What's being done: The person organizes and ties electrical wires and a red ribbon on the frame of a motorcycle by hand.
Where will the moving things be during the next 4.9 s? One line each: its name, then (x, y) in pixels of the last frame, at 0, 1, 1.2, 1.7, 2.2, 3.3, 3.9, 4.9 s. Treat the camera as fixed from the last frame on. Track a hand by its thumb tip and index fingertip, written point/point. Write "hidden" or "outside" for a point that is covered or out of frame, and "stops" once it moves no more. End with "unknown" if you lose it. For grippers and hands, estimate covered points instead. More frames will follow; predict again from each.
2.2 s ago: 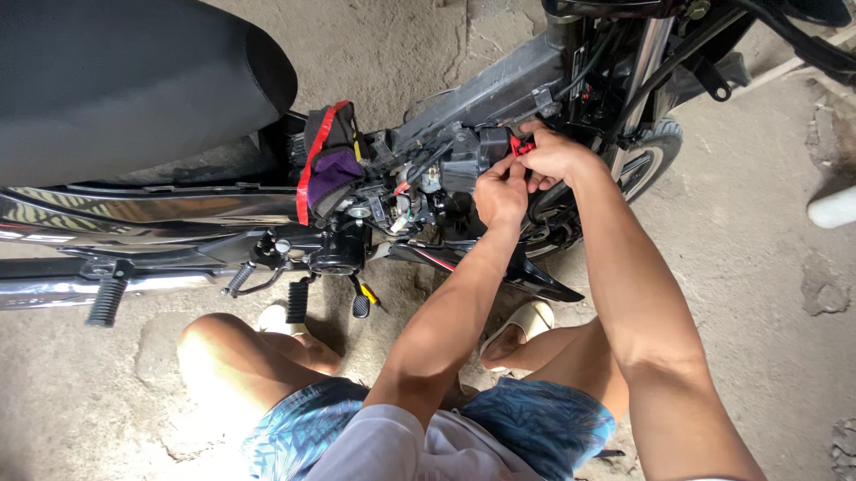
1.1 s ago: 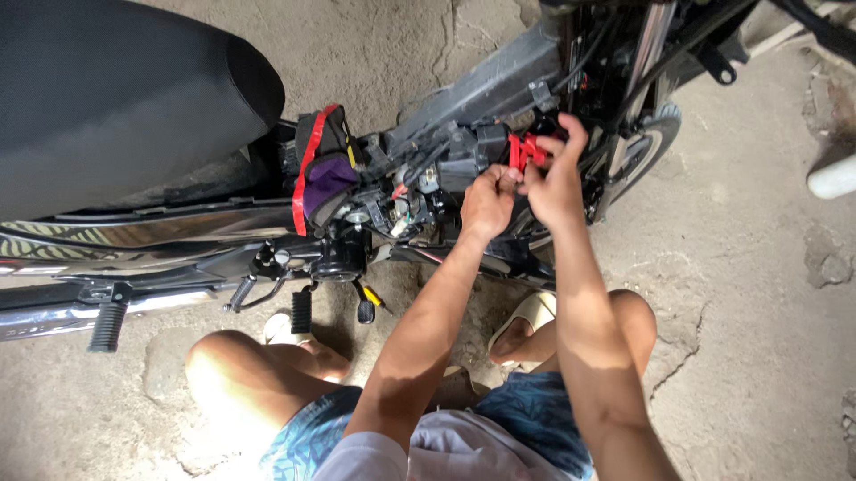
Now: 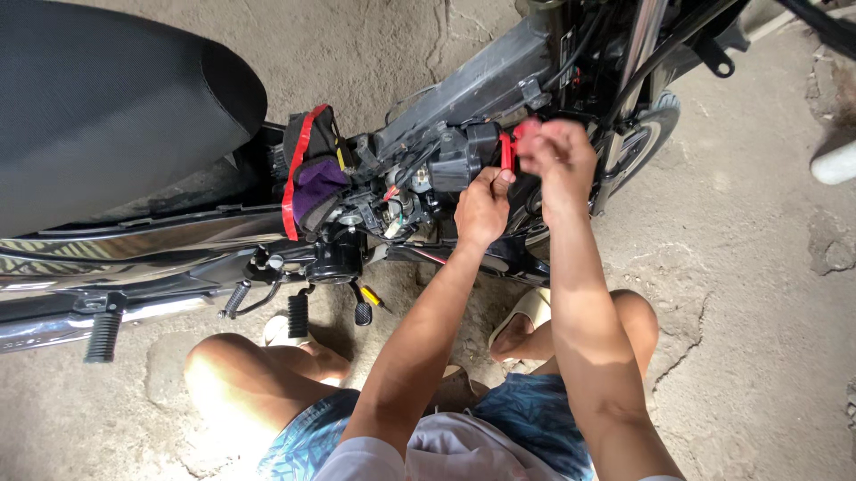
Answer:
red ribbon strip: (507, 151) (520, 155) (533, 200) (501, 132) (503, 130) (542, 157) (515, 161) (495, 138)
left hand: (508, 170)/(507, 177) (513, 177)/(520, 166) (509, 192)/(510, 185) (505, 183)/(495, 152) (508, 181)/(496, 154) (566, 188)/(558, 193) (531, 202)/(531, 200) (549, 217)/(558, 208)
right hand: (534, 143)/(530, 136) (539, 177)/(532, 177) (534, 191)/(525, 195) (490, 151)/(503, 119) (501, 150)/(506, 106) (511, 166)/(515, 126) (506, 169)/(507, 116) (498, 128)/(498, 154)

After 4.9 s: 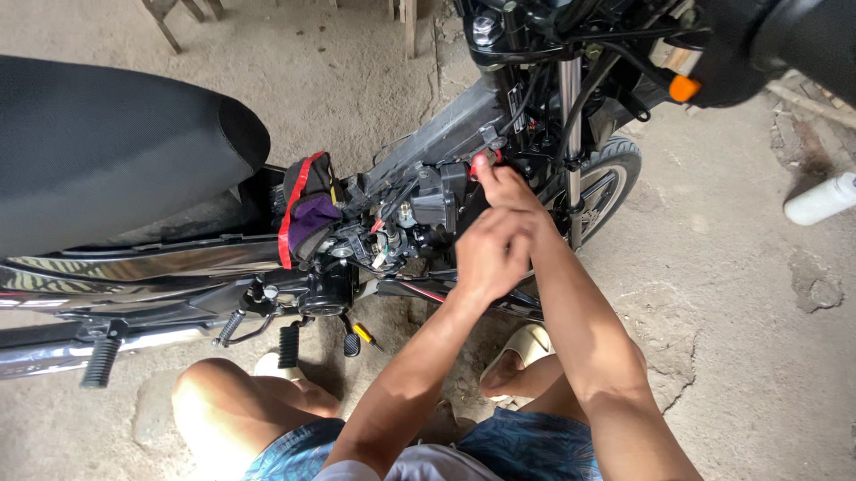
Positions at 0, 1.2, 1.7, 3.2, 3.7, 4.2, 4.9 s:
red ribbon strip: (475, 168) (473, 177) (471, 175) (447, 217) (394, 224) (389, 226) (392, 233)
left hand: (519, 232)/(527, 223) (473, 192)/(471, 182) (472, 187)/(474, 172) (424, 232)/(435, 229) (368, 209)/(381, 197) (357, 205)/(365, 194) (358, 199)/(361, 200)
right hand: (480, 162)/(482, 186) (477, 188)/(481, 177) (477, 189)/(479, 181) (498, 211)/(496, 172) (417, 257)/(417, 243) (412, 260)/(411, 255) (417, 264)/(414, 247)

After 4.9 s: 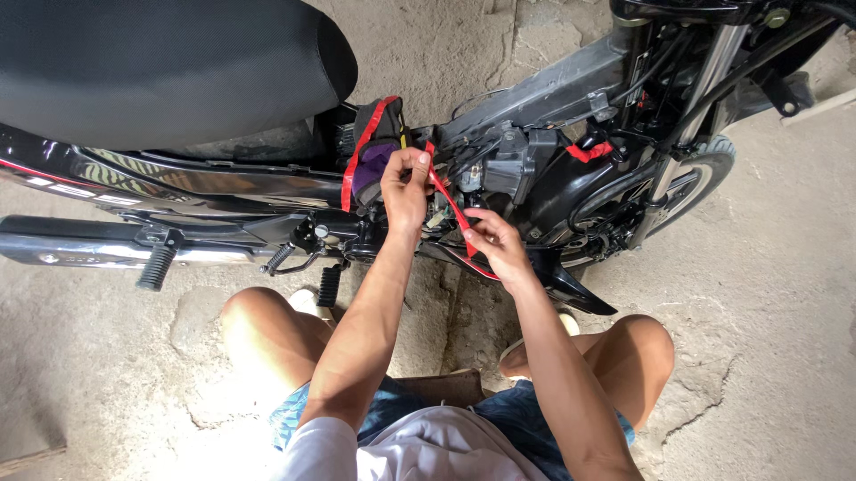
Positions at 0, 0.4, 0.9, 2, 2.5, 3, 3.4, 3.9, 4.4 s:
red ribbon strip: (448, 198) (452, 183) (461, 170) (479, 197) (481, 207) (470, 197) (444, 212) (407, 187) (399, 153)
left hand: (423, 155)/(425, 157) (426, 149)/(428, 149) (455, 147)/(456, 149) (459, 195)/(445, 172) (476, 205)/(478, 203) (460, 204)/(464, 204) (425, 187)/(432, 185) (378, 141)/(374, 135) (405, 100)/(413, 86)
right hand: (467, 235)/(465, 217) (480, 244)/(472, 218) (471, 188)/(469, 180) (487, 182)/(486, 182) (485, 182)/(484, 181) (490, 182)/(483, 178) (452, 231)/(452, 219) (427, 229)/(425, 221) (389, 205)/(392, 195)

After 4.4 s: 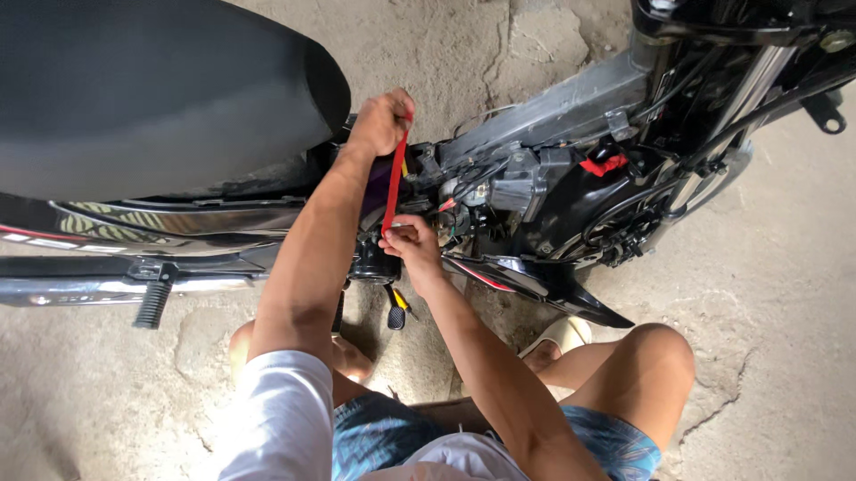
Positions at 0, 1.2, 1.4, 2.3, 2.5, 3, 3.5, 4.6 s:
red ribbon strip: (396, 178) (375, 187) stops
red ribbon strip: (603, 166) (581, 176) (584, 177) (579, 168) (581, 167) (583, 173) (583, 173) (590, 171)
left hand: (400, 121)/(407, 105) (586, 171)/(580, 168) (580, 173)/(577, 174) (572, 183)/(571, 172) (573, 175)/(570, 173) (567, 195)/(567, 197) (573, 184)/(570, 187) (589, 166)/(593, 170)
right hand: (389, 235)/(391, 224) (594, 253)/(581, 260) (592, 258)/(582, 256) (584, 247)/(574, 246) (587, 251)/(578, 251) (584, 255)/(574, 254) (581, 256)/(572, 257) (622, 177)/(618, 169)

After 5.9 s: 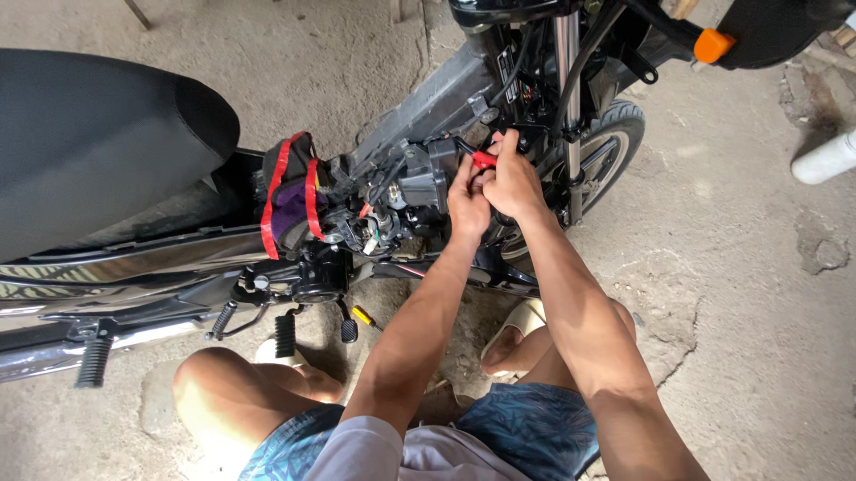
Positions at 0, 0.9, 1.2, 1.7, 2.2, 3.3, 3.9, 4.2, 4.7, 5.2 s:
red ribbon strip: (486, 158) (508, 168) (514, 170) (497, 153) (466, 130) (501, 160) (515, 159) (513, 147) (479, 135) (459, 129)
left hand: (483, 176)/(471, 152) (507, 207)/(509, 217) (522, 210)/(517, 220) (494, 179)/(486, 152) (483, 176)/(481, 153) (500, 190)/(490, 187) (516, 178)/(522, 179) (505, 166)/(503, 167) (498, 159)/(500, 156) (489, 179)/(494, 168)
right hand: (490, 173)/(504, 140) (514, 196)/(506, 187) (521, 187)/(513, 190) (512, 145)/(506, 146) (469, 140)/(471, 134) (517, 169)/(512, 144) (529, 196)/(525, 194) (544, 152)/(544, 152) (493, 136)/(485, 129) (468, 136)/(465, 130)

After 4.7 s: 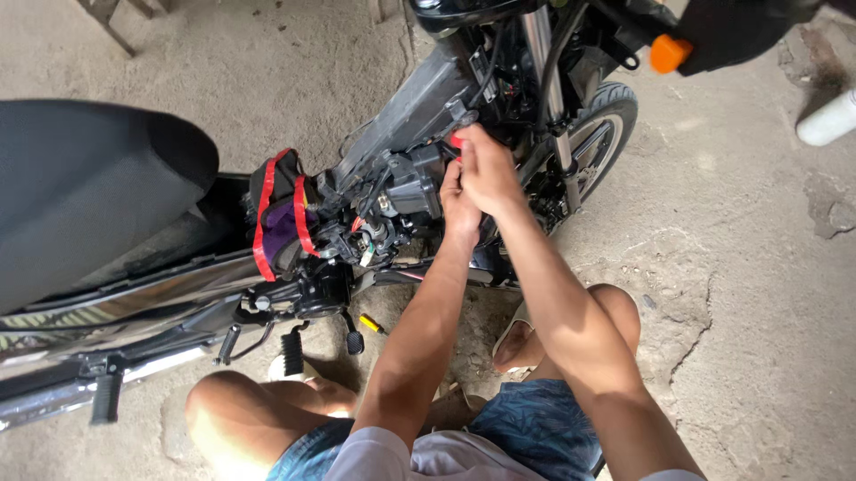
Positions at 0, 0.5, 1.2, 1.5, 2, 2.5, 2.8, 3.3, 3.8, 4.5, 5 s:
red ribbon strip: (456, 140) (438, 134) (441, 140) (439, 145) (462, 169) (491, 162) (494, 174) (477, 152) (473, 147) (515, 169) (520, 181)
left hand: (477, 164)/(479, 160) (473, 183)/(477, 170) (481, 184)/(469, 180) (485, 186)/(474, 188) (485, 201)/(469, 197) (483, 187)/(492, 189) (484, 174)/(487, 179) (462, 175)/(473, 170) (440, 166)/(466, 160) (474, 163)/(474, 155) (483, 177)/(479, 159)
right hand: (465, 143)/(458, 136) (444, 143)/(441, 137) (441, 150)/(441, 145) (438, 147)/(443, 144) (478, 190)/(476, 167) (479, 214)/(473, 211) (494, 214)/(491, 214) (438, 173)/(434, 172) (423, 171)/(421, 169) (545, 190)/(538, 196) (535, 207)/(529, 213)

